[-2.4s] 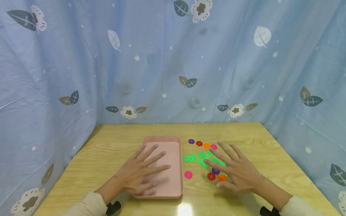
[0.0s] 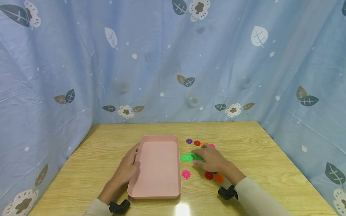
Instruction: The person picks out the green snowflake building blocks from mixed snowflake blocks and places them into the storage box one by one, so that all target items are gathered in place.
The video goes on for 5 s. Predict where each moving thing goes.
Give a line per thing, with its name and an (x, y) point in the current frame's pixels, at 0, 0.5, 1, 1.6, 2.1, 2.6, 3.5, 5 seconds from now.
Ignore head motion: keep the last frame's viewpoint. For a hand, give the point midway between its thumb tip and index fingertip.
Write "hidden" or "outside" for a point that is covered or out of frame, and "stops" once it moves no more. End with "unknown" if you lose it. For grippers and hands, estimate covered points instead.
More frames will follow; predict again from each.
pink plastic tray: (156, 167) (157, 167) (159, 170) (159, 172) (160, 171) (161, 173) stops
green snowflake block: (189, 159) (189, 159) (190, 158) (190, 156) (186, 152) (176, 149) (152, 149) (147, 158)
left hand: (139, 153) (139, 154) (138, 158) (138, 159) (139, 157) (140, 158) (139, 161) (140, 158)
right hand: (193, 159) (190, 159) (190, 160) (190, 156) (188, 152) (177, 148) (153, 147) (149, 152)

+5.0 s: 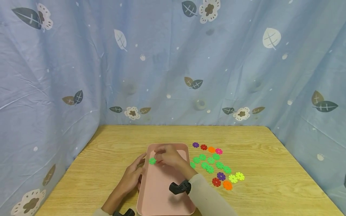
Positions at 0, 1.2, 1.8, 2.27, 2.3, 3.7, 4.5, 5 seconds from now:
green snowflake block: (192, 165) (192, 165) (192, 165) (192, 165) (192, 165) (191, 154) (172, 159) (167, 164)
right hand: (154, 155) (173, 152) (189, 152) (192, 162) (192, 163) (192, 154) (173, 158) (169, 163)

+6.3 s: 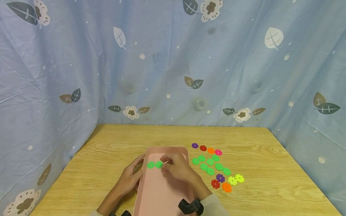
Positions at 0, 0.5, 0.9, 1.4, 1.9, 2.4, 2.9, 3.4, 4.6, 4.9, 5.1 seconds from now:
green snowflake block: (204, 167) (204, 167) (204, 167) (204, 167) (204, 167) (204, 167) (203, 166) (200, 163) (178, 156) (172, 158) (169, 160)
right hand: (163, 164) (167, 162) (174, 158) (189, 152) (199, 158) (204, 167) (204, 169) (200, 163) (179, 155) (173, 157) (170, 159)

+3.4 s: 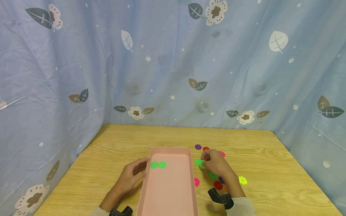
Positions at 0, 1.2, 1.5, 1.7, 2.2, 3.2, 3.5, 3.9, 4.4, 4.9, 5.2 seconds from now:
green snowflake block: (203, 164) (181, 156) (175, 158) (172, 160) (172, 164) stops
right hand: (203, 164) (182, 155) (176, 157) (173, 159) (175, 162) (173, 160) (176, 155) (187, 151) (195, 157) (198, 160) (199, 160)

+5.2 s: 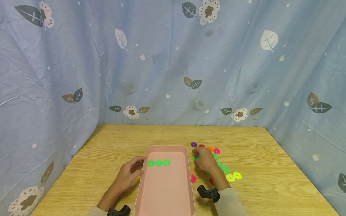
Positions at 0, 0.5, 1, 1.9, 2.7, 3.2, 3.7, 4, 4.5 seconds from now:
green snowflake block: (195, 159) (195, 160) (195, 159) (191, 154) (180, 154) (176, 159) (175, 161) stops
right hand: (195, 158) (196, 161) (197, 164) (191, 153) (180, 152) (182, 159) (179, 160) (177, 159) (174, 160)

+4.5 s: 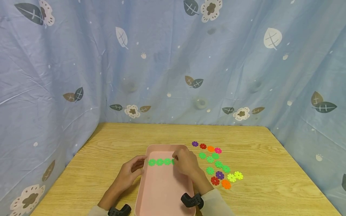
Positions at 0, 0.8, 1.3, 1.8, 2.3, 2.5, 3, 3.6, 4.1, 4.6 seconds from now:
green snowflake block: (203, 156) (203, 156) (203, 156) (203, 156) (203, 156) (202, 155) (201, 156) (191, 152) (183, 155) (181, 160)
right hand: (175, 159) (174, 153) (185, 149) (199, 149) (202, 153) (202, 155) (200, 158) (192, 151) (184, 154) (182, 159)

